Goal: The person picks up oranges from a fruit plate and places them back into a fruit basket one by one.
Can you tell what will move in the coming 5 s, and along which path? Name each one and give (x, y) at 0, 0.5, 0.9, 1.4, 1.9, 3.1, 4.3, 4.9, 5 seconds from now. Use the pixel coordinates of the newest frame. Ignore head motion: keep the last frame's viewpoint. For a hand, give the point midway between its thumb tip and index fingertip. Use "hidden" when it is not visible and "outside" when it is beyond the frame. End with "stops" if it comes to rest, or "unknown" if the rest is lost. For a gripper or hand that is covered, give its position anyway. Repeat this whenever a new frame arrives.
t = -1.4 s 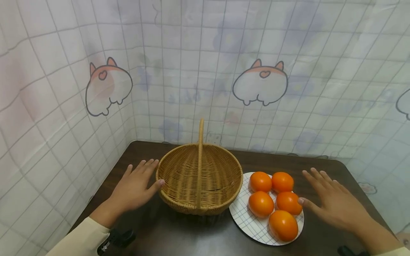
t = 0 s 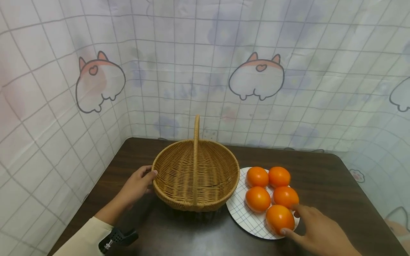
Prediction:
orange: (280, 220) (280, 219) (281, 219) (285, 207) (278, 186) (256, 168) (241, 165) (186, 188) (186, 188)
right hand: (281, 216) (278, 217) (279, 217) (282, 204) (275, 182) (254, 164) (239, 160) stops

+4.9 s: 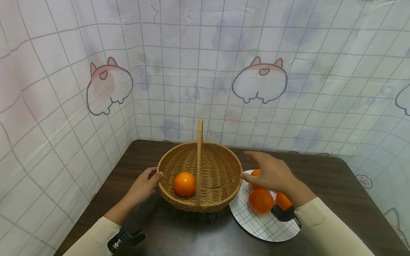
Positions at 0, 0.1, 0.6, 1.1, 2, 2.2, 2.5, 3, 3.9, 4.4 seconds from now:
orange: (280, 178) (280, 178) (280, 178) (280, 178) (280, 178) (280, 178) (280, 178) (281, 179) (283, 173) (280, 167)
right hand: (241, 162) (242, 163) (252, 167) (264, 171) (279, 172) (279, 172) (279, 173) (278, 175) (279, 168) (276, 163)

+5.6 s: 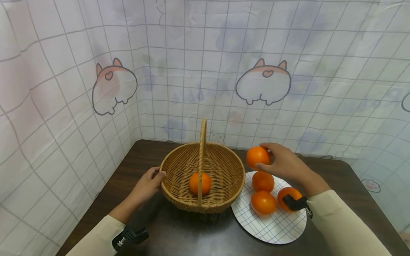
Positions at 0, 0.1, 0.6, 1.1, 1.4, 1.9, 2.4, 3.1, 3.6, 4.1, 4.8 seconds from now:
orange: (258, 158) (255, 157) (247, 158) (241, 160) (230, 169) (211, 188) stops
right hand: (255, 154) (252, 154) (246, 154) (239, 156) (237, 157) (243, 162) (257, 168) (273, 178) (281, 185) (285, 192) (287, 195)

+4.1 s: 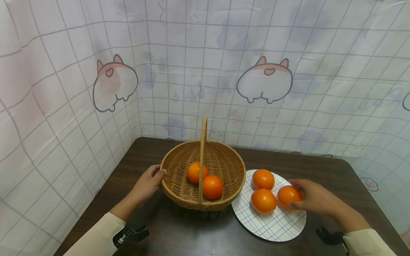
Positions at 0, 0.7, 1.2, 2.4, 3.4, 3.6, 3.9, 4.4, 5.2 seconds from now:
orange: (290, 198) (291, 197) (292, 191) (282, 170) (265, 161) (261, 160) (257, 161) (250, 160) (232, 168)
right hand: (285, 191) (287, 193) (288, 187) (278, 166) (262, 159) (259, 158) (255, 158) (248, 157) (243, 158)

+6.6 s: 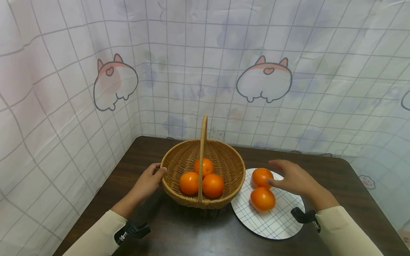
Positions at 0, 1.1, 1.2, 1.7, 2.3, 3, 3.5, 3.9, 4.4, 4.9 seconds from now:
orange: (262, 178) (262, 178) (262, 178) (262, 178) (264, 176) (264, 167) (261, 161) (257, 158) (251, 155) (244, 156)
right hand: (264, 170) (261, 172) (261, 173) (260, 174) (262, 171) (262, 162) (259, 158) (255, 154) (249, 151) (243, 152)

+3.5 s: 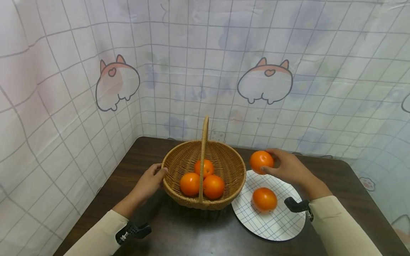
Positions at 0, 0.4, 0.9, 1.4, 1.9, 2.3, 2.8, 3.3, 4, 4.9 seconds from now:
orange: (261, 162) (258, 159) (252, 156) (245, 157) (237, 159) (218, 170) stops
right hand: (259, 159) (256, 155) (250, 152) (244, 153) (240, 155) (244, 159) (252, 171) (256, 182) (260, 193) (261, 195)

